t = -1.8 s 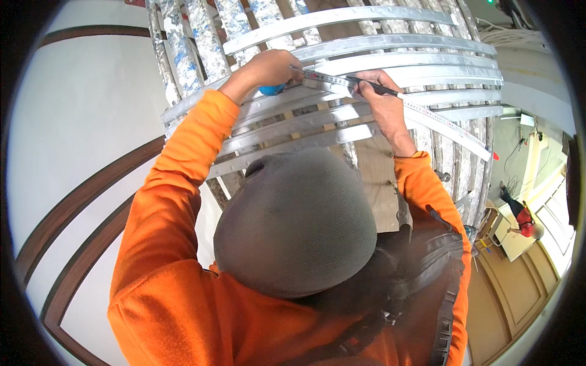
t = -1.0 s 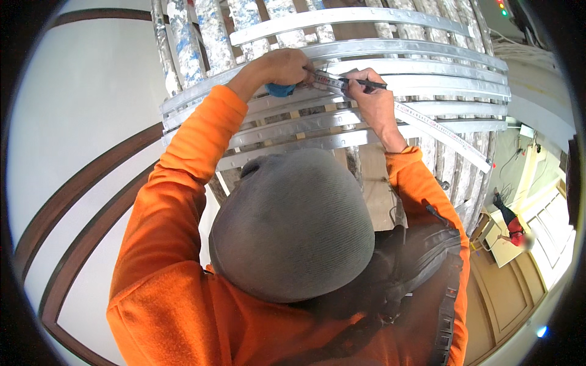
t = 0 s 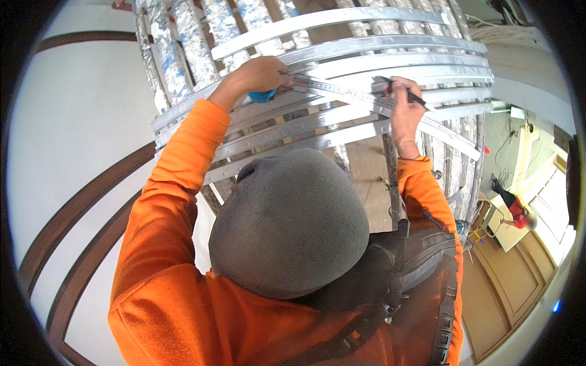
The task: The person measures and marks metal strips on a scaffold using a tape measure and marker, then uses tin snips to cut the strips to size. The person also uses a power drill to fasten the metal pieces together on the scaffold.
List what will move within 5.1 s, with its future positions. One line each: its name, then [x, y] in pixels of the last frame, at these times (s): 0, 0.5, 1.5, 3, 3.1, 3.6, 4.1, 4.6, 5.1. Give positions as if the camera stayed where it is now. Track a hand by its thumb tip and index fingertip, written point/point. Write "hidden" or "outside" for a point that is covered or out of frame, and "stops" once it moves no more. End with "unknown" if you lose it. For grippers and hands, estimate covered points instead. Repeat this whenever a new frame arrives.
blue tape measure: [262, 95] [259, 88] hidden [388, 159] [407, 159] [370, 132] [348, 128] [285, 110] [216, 97]
black marker pen: [403, 91] [474, 168] [455, 208] hidden [454, 175] [439, 133] [452, 142] [464, 159] [465, 162]
left hand: [290, 82]/[282, 80] [287, 80]/[282, 81] [274, 91]/[266, 90] [412, 162]/[401, 164] [431, 162]/[418, 163] [398, 130]/[383, 132] [361, 117]/[347, 117] [296, 94]/[287, 95] [242, 85]/[238, 85]
right hand: [395, 83]/[392, 81] [468, 160]/[467, 158] [452, 209]/[453, 203] [439, 185]/[430, 179] [454, 172]/[441, 166] [433, 133]/[424, 131] [450, 141]/[440, 138] [462, 156]/[453, 152] [463, 157]/[455, 153]

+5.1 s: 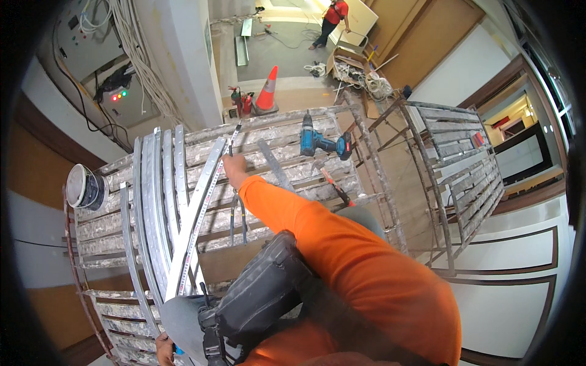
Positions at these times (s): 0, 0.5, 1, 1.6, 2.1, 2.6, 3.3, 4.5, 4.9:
black marker pen: [230, 151] [223, 166] [278, 100] [257, 116] [239, 129] [207, 181] [220, 185] hidden [214, 216]
left hand: [174, 334]/[175, 335] [172, 328]/[173, 327] [172, 302]/[174, 302] [193, 279]/[194, 279] [191, 288]/[193, 289] [190, 287]/[192, 288] [176, 323]/[177, 325] [165, 331]/[166, 334] [174, 334]/[175, 339]
right hand: [223, 158]/[224, 164] [218, 172]/[218, 179] [268, 100]/[281, 99] [294, 4]/outside [229, 133]/[240, 140] [198, 183]/[199, 189] [214, 188]/[218, 193] [210, 203]/[212, 207] [203, 209]/[206, 215]

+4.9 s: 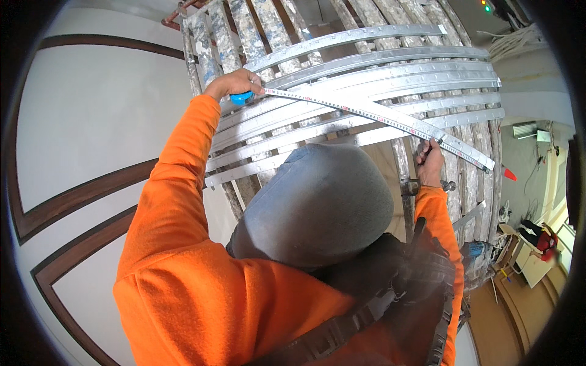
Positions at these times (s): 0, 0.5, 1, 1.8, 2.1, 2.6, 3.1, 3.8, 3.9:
blue tape measure: [241, 97] [240, 100] [240, 99] [239, 98] [238, 101] [305, 110] [417, 140] [515, 229] [511, 229]
black marker pen: [426, 154] [395, 102] [344, 97] [340, 100] [340, 101] [352, 110] [418, 113] [488, 165] [486, 166]
left hand: [263, 94]/[254, 95] [265, 96]/[257, 98] [266, 97]/[260, 100] [265, 98]/[258, 100] [265, 99]/[259, 101] [277, 99]/[271, 102] [395, 92]/[378, 81] [490, 138]/[475, 125] [487, 141]/[473, 129]
right hand: [431, 139]/[427, 144] [402, 95]/[390, 99] [334, 100]/[331, 95] [330, 102]/[327, 100] [329, 103]/[327, 101] [351, 115]/[353, 110] [409, 109]/[413, 109] [489, 164]/[489, 156] [487, 167]/[487, 158]

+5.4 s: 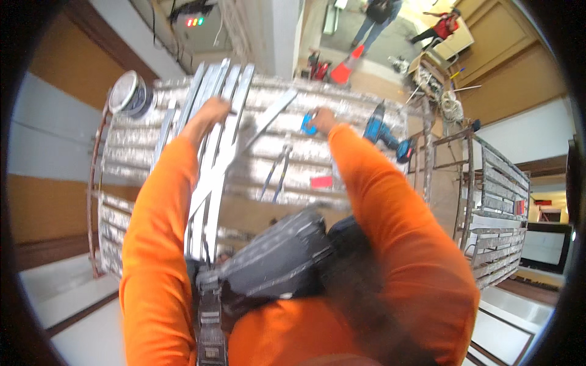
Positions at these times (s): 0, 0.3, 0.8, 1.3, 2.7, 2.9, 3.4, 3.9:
black marker pen: hidden hidden [263, 106] [259, 103] [261, 94] hidden hidden hidden
left hand: [228, 107]/[227, 114] [232, 108]/[230, 110] [254, 104]/[253, 99] [247, 101]/[247, 95] [257, 91]/[252, 76] [263, 41]/[260, 19] unknown
right hand: [302, 122]/[305, 112] [301, 109]/[302, 107] [276, 118]/[278, 116] [272, 117]/[276, 115] [268, 104]/[274, 103] [281, 105]/[286, 104] [308, 117]/[308, 112] [310, 117]/[312, 115]

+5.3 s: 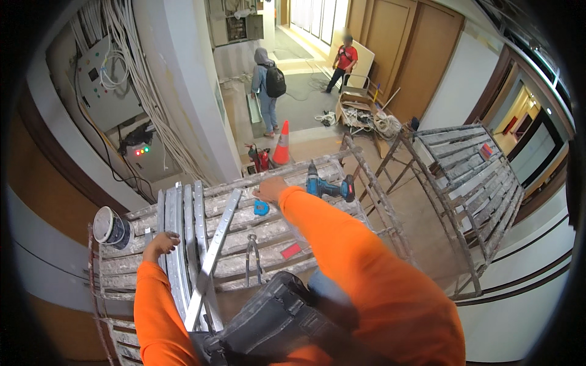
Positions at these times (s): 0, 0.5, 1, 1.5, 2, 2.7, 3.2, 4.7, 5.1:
black marker pen: hidden hidden [308, 223] [309, 191] [264, 179] [236, 231] [199, 263] [231, 264] [224, 262]
silver metal strip: [211, 258] [208, 261] [217, 250] [161, 210] [154, 307] [193, 323] [189, 305] [189, 302] [188, 307]
steel try square with red handle: [292, 250] [292, 250] [295, 221] [292, 192] [228, 195] [204, 248] [189, 269] [200, 254] [192, 253]
left hand: [177, 243]/[177, 239] [205, 297]/[192, 283] [212, 290]/[201, 280] [168, 278]/[158, 272] [158, 303]/[159, 299] [197, 310]/[207, 308] [184, 268]/[192, 271] [198, 264]/[199, 265] [198, 261]/[199, 264]
right hand: [255, 195]/[266, 192] [310, 214]/[318, 211] [304, 231]/[309, 228] [303, 200]/[305, 198] [252, 184]/[257, 184] [231, 243]/[234, 239] [200, 275]/[201, 273] [216, 264]/[219, 265] [208, 263]/[211, 265]

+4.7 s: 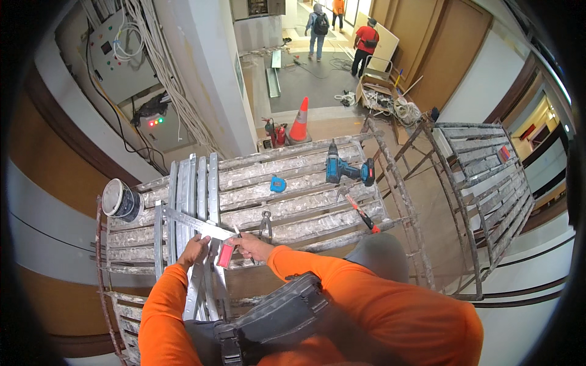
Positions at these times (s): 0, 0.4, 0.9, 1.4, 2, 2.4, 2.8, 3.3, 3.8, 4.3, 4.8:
black marker pen: [242, 241] [234, 239] [238, 240] [234, 244] [233, 247] [236, 246] [235, 247] [234, 246] [235, 244] [235, 244] [240, 217]
steel try square with red handle: [210, 230] [202, 229] [201, 225] [199, 229] [198, 230] [199, 229] [199, 231] [198, 229] stops
right hand: [226, 240]/[229, 242] [218, 239]/[221, 241] [221, 239]/[229, 241] [219, 243]/[226, 244] [218, 244]/[224, 247] [220, 244]/[226, 245] [219, 244]/[226, 246] [218, 244]/[227, 244] [219, 242]/[228, 243] [219, 242]/[227, 243] [232, 208]/[233, 217]

